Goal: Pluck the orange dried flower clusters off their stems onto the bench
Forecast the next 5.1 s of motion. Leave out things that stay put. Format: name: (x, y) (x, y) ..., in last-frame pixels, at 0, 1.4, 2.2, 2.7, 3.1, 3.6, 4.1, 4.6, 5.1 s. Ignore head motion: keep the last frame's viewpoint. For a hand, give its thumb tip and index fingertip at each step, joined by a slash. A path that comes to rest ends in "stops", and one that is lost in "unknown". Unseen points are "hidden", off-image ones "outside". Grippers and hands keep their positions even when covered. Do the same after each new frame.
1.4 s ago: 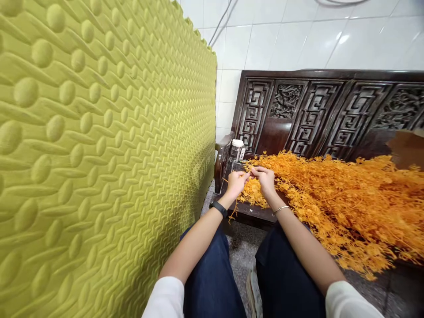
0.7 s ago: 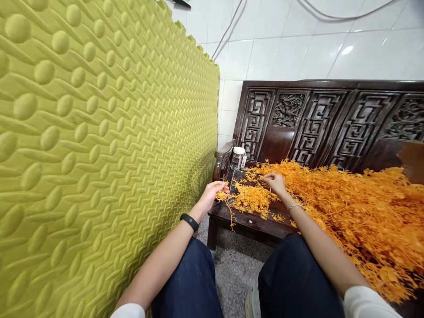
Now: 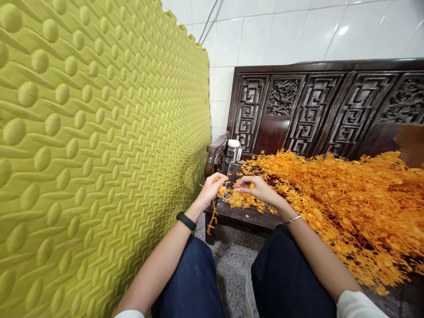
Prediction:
orange dried flower stem: (216, 200) (226, 196) (218, 195) (225, 191) (228, 184) (229, 195) (226, 202) (218, 201) (228, 195)
left hand: (229, 177)/(228, 181) (231, 180)/(231, 184) (226, 182)/(228, 181) (233, 184)/(233, 176) (223, 175)/(222, 176) (239, 184)/(237, 180) (237, 182)/(235, 190) (227, 182)/(229, 188) (230, 179)/(230, 179)
right hand: (234, 191)/(237, 190) (229, 169)/(233, 171) (252, 174)/(254, 172) (232, 180)/(232, 184) (242, 170)/(244, 171) (239, 185)/(237, 184) (237, 177)/(241, 179) (259, 164)/(264, 166) (246, 172)/(243, 173)

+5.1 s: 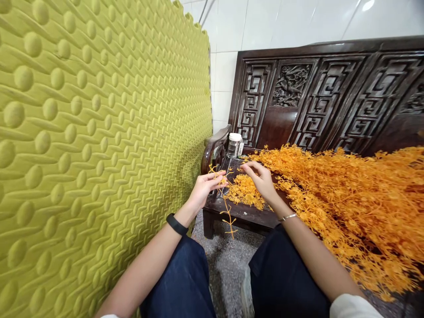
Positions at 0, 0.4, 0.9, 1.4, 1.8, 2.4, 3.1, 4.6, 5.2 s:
orange dried flower stem: (223, 193) (225, 200) (224, 201) (221, 198) (223, 200) (217, 190) (216, 186) (224, 204) (229, 203)
left hand: (226, 177)/(227, 176) (228, 174)/(228, 176) (239, 178)/(237, 184) (236, 179)/(232, 180) (231, 178)/(233, 184) (222, 172)/(222, 180) (210, 157)/(215, 165) (230, 187)/(229, 186) (237, 178)/(234, 182)
right hand: (244, 168)/(241, 170) (232, 181)/(231, 181) (241, 178)/(242, 178) (238, 178)/(241, 176) (237, 176)/(241, 176) (281, 162)/(287, 165) (254, 169)/(252, 166) (235, 194)/(242, 180) (238, 182)/(241, 174)

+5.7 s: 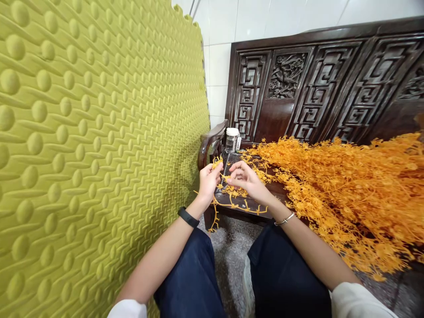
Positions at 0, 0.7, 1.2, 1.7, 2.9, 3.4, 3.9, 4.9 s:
orange dried flower stem: (220, 194) (221, 195) (219, 196) (208, 186) (222, 199) (231, 196) (216, 210) (214, 211)
left hand: (225, 162)/(220, 172) (233, 163)/(226, 171) (230, 164)/(225, 172) (204, 151)/(205, 160) (233, 172)/(231, 175) (238, 170)/(235, 176) (231, 175)/(225, 181) (235, 180)/(232, 186)
right hand: (227, 180)/(232, 172) (231, 180)/(229, 175) (229, 182)/(235, 188) (228, 187)/(234, 194) (236, 171)/(239, 172) (238, 164)/(242, 166) (247, 166)/(253, 164) (234, 179)/(234, 174)

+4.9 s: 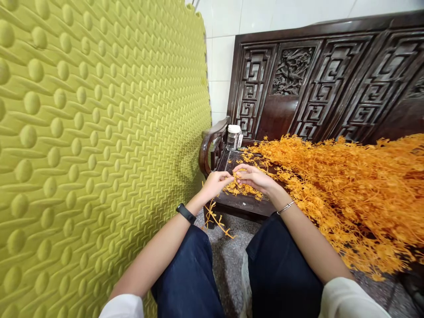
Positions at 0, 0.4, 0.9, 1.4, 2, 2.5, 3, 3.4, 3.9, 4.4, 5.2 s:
orange dried flower stem: (214, 208) (214, 206) (213, 198) (208, 181) (206, 188) (210, 183) (219, 183) (216, 197) (212, 187) (218, 179) (228, 183)
left hand: (236, 178)/(233, 184) (233, 181)/(232, 183) (235, 179)/(235, 178) (234, 181)/(234, 178) (232, 181)/(229, 182) (235, 182)/(236, 180) (248, 189)/(247, 188) (230, 165)/(230, 169) (211, 155)/(216, 160) (200, 147)/(214, 154) (235, 161)/(241, 164)
right hand: (236, 176)/(235, 172) (237, 180)/(235, 172) (244, 185)/(237, 172) (238, 191)/(239, 185) (235, 188)/(237, 191) (241, 186)/(248, 193) (257, 187)/(267, 191) (304, 160)/(307, 170) (260, 167)/(255, 168) (261, 169)/(259, 160) (238, 179)/(240, 180)

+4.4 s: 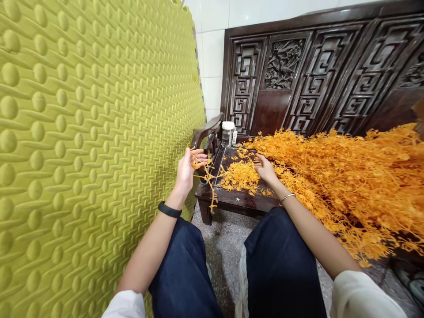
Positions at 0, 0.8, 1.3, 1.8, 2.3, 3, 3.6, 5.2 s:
orange dried flower stem: (207, 177) (216, 180) (213, 186) (217, 184) (214, 156) (205, 173) (210, 172) hidden
left hand: (188, 145)/(203, 151) (222, 158)/(229, 161) (220, 157)/(226, 165) (222, 150)/(229, 159) (195, 133)/(209, 139) (175, 138)/(190, 134) (182, 141)/(197, 134) unknown
right hand: (253, 165)/(251, 156) (225, 176)/(229, 177) (223, 177)/(225, 186) (227, 176)/(229, 186) (225, 192)/(231, 206) (251, 163)/(257, 155) (244, 164)/(236, 152) (236, 180)/(231, 178)

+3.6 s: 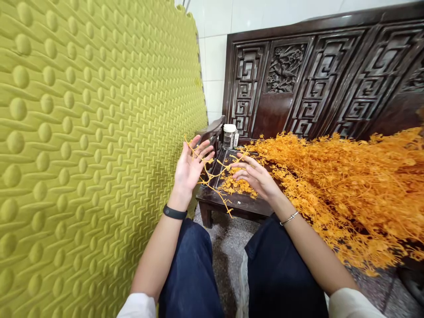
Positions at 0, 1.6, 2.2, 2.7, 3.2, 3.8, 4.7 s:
right hand: (246, 168)/(238, 155) (238, 184)/(233, 182) (237, 184)/(233, 184) (243, 177)/(241, 178) (249, 169)/(247, 170) (284, 160)/(282, 162) unknown

